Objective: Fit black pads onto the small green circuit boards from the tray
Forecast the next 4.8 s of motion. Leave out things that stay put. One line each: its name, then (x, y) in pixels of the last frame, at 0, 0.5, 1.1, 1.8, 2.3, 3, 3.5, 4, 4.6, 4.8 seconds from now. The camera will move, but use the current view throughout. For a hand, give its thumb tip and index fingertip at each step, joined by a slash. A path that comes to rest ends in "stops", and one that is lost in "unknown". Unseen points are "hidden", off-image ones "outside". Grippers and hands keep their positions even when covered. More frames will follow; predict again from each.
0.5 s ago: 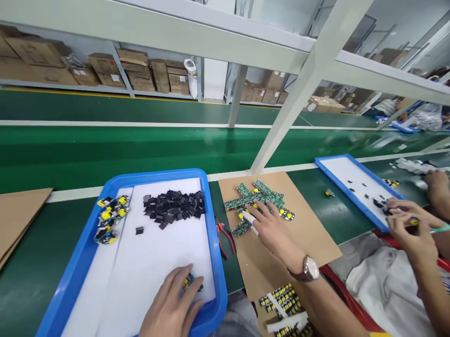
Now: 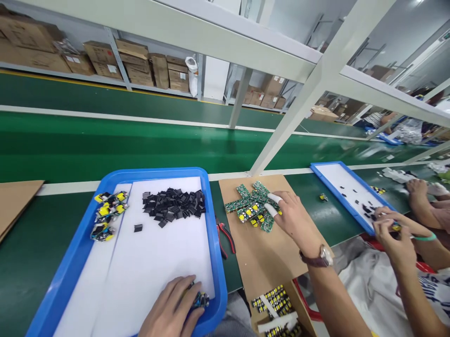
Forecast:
short green circuit board strip: (201, 300) (202, 286) (202, 286) (202, 286) (202, 286) (202, 286) hidden hidden hidden hidden
short green circuit board strip with yellow parts: (269, 210) (237, 265) (187, 276) (201, 253) stops
long green circuit board strip: hidden (267, 222) (267, 222) (264, 222) (233, 265) (176, 292) (178, 288) (184, 285) (182, 299) (181, 287)
left hand: (204, 307)/(204, 286) (197, 291)/(196, 259) (180, 292)/(185, 278) (185, 282)/(186, 261) (210, 297)/(206, 253) (177, 308)/(180, 278) (178, 303)/(174, 276) (179, 297)/(175, 267) (179, 303)/(176, 261) (178, 295)/(172, 259)
right hand: (269, 207)/(265, 199) (247, 276)/(238, 243) (200, 285)/(190, 263) (266, 231)/(262, 213) (255, 265)/(259, 231) (215, 275)/(207, 261) (204, 284)/(194, 269) (195, 295)/(191, 277) (188, 310)/(176, 283) (189, 299)/(180, 274)

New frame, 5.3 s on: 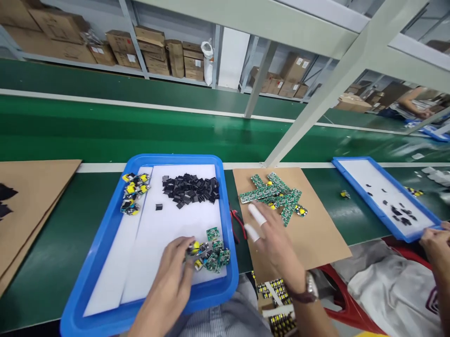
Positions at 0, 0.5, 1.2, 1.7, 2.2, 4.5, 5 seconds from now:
long green circuit board strip: (198, 249) (206, 257) hidden hidden hidden hidden hidden
green circuit board strip with yellow parts: (256, 218) (247, 227) (195, 252) (197, 255) (193, 252) (192, 248) (192, 248)
left hand: (187, 262)/(195, 239) (199, 268)/(193, 235) unknown
right hand: (253, 229)/(246, 211) (254, 236)/(246, 219) (208, 253)/(203, 240) (211, 265)/(196, 245) (207, 258)/(202, 247) (264, 178)/(264, 173) (270, 176)/(272, 172)

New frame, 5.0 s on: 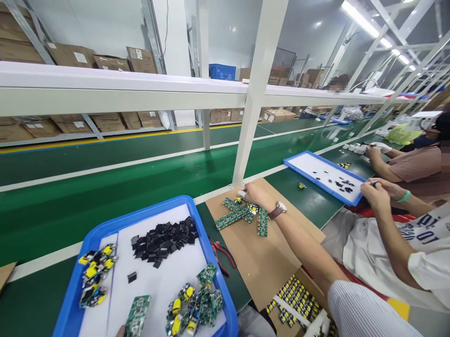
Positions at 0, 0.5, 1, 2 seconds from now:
long green circuit board strip: hidden hidden outside (168, 330)
small circuit board with yellow part: (242, 196) (241, 198) (204, 297) hidden
right hand: (243, 197)/(244, 192) (236, 201)/(237, 197) (207, 316)/(191, 296) (200, 318)/(185, 314)

